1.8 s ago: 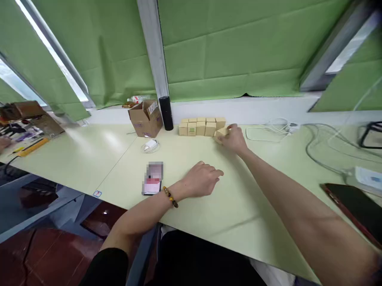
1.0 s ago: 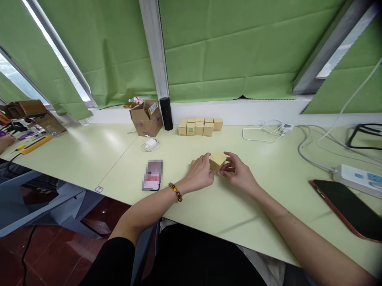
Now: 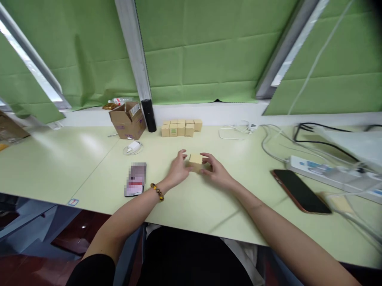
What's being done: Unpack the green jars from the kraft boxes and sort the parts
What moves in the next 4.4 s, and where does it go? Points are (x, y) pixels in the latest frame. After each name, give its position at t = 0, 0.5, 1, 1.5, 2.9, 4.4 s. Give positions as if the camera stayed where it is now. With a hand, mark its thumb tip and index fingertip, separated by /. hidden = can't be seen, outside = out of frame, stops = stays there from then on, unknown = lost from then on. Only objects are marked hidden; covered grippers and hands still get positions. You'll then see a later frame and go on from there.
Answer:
small kraft box: (195, 163) (197, 162) (198, 160) (199, 159) (202, 163) (207, 156)
left hand: (192, 168)/(187, 152) (186, 166)/(187, 152) (197, 170)/(190, 158) (194, 166)/(192, 160) (197, 168)/(203, 162) (196, 164)/(204, 149)
right hand: (202, 170)/(201, 156) (195, 173)/(201, 154) (207, 171)/(204, 152) (204, 163)/(204, 153) (203, 170)/(204, 149) (209, 158)/(214, 166)

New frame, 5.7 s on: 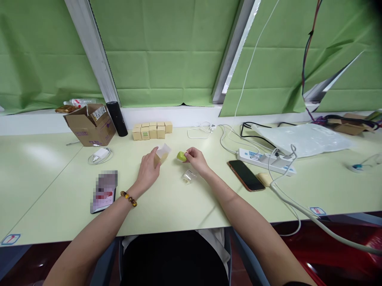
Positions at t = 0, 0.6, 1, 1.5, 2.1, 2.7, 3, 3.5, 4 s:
green jar: (181, 156) (192, 148) (207, 139) (207, 140) (193, 148) (181, 160) (183, 161) hidden hidden
white jar cap: hidden (189, 150) (203, 141) (203, 142) (189, 151) (180, 163) (182, 164) hidden hidden
clear plastic packet: (188, 176) (188, 176) (197, 162) (194, 147) (193, 148) stops
left hand: (159, 163)/(157, 148) (170, 167)/(182, 156) (193, 166)/(199, 162) (195, 154)/(191, 142) (151, 159)/(145, 140) (158, 162)/(151, 148) (152, 149)/(146, 148) (153, 146)/(150, 148) (155, 146)/(154, 145)
right hand: (182, 152)/(187, 155) (193, 145)/(199, 147) (209, 137)/(215, 139) (209, 137)/(215, 140) (193, 143)/(199, 146) (185, 157)/(186, 157) (185, 157)/(186, 159) (170, 149)/(169, 155) (168, 148)/(168, 151)

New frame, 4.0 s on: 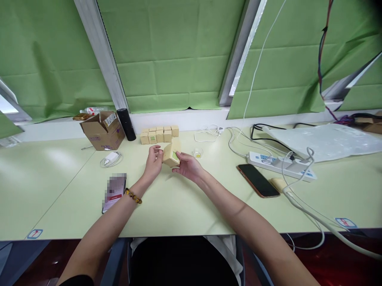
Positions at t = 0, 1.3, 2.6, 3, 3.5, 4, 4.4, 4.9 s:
small kraft box: (171, 155) (171, 156) (174, 156) (170, 159) (145, 156) (145, 151) stops
left hand: (162, 150)/(161, 149) (170, 171)/(162, 156) (173, 168)/(165, 151) (171, 165)/(167, 159) (144, 156)/(140, 153) unknown
right hand: (174, 152)/(174, 155) (171, 156)/(175, 153) (172, 160)/(174, 153) (171, 161)/(172, 160) (183, 154)/(183, 150) (193, 157)/(191, 152) (188, 174)/(188, 159) (189, 165)/(188, 160)

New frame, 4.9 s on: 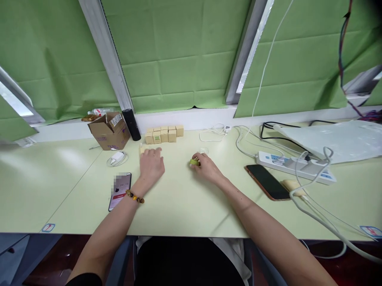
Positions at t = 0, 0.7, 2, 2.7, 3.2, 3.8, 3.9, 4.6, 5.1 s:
green jar: (194, 162) (192, 154) (176, 163) (175, 164) (172, 161) (171, 158) (171, 159) (179, 164) (180, 165)
white jar cap: (193, 164) (194, 158) (182, 166) (179, 165) (189, 150) (189, 153) (189, 153) hidden hidden
left hand: (160, 159)/(160, 152) (160, 162)/(155, 156) (179, 166)/(180, 159) (174, 166)/(180, 162) (175, 166)/(173, 158) (173, 164)/(169, 155) (173, 164)/(170, 155) (180, 169)/(179, 157) (177, 166)/(175, 167)
right hand: (193, 165)/(192, 160) (192, 157)/(194, 150) (182, 169)/(178, 163) (181, 168)/(175, 162) (187, 154)/(187, 150) (191, 156)/(189, 151) (192, 156)/(189, 150) (180, 170)/(176, 159) (181, 171)/(179, 160)

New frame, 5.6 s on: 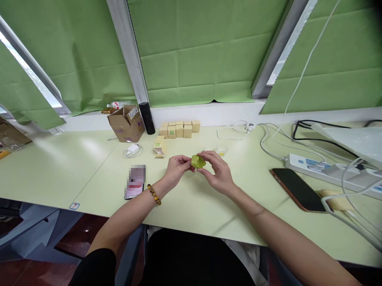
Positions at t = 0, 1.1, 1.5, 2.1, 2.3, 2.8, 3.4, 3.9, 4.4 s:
green jar: (198, 161) (197, 162) (196, 164) (180, 150) (179, 149) stops
left hand: (196, 161)/(193, 162) (197, 168)/(198, 158) (197, 170)/(201, 162) (179, 155)/(180, 145) (177, 154)/(177, 146) (174, 152)/(176, 147) (173, 152)/(174, 148) (173, 152)/(175, 145) (179, 136)/(181, 125)
right hand: (197, 167)/(197, 155) (201, 165)/(195, 161) (201, 162)/(196, 166) (200, 149)/(197, 151) (198, 150)/(195, 152) (205, 150)/(201, 147) (224, 155)/(219, 142) (228, 154)/(222, 139) (194, 179)/(188, 174)

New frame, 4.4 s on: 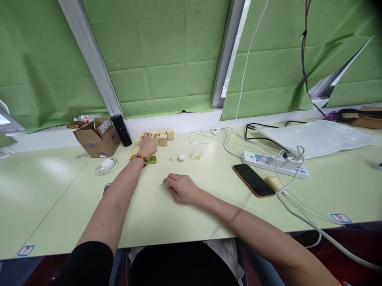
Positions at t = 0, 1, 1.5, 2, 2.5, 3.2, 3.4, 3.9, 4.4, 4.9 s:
small kraft box: (163, 140) (167, 146) (173, 181) (169, 175) (167, 175) (168, 177) (168, 177) (166, 179) (168, 177) (169, 175)
left hand: (155, 146)/(156, 136) (166, 148)/(164, 138) (166, 185)/(175, 165) (162, 179)/(159, 175) (160, 180)/(158, 181) (164, 188)/(159, 177) (171, 189)/(162, 178) (168, 187)/(164, 180) (166, 187)/(167, 182) (170, 185)/(166, 179)
right hand: (171, 187)/(166, 184) (182, 172)/(175, 168) (186, 170)/(180, 166) (188, 183)/(176, 171) (186, 181)/(176, 168) (184, 179)/(177, 168) (178, 177)/(172, 166) (172, 182)/(166, 175) (169, 185)/(157, 171) (175, 163)/(173, 155)

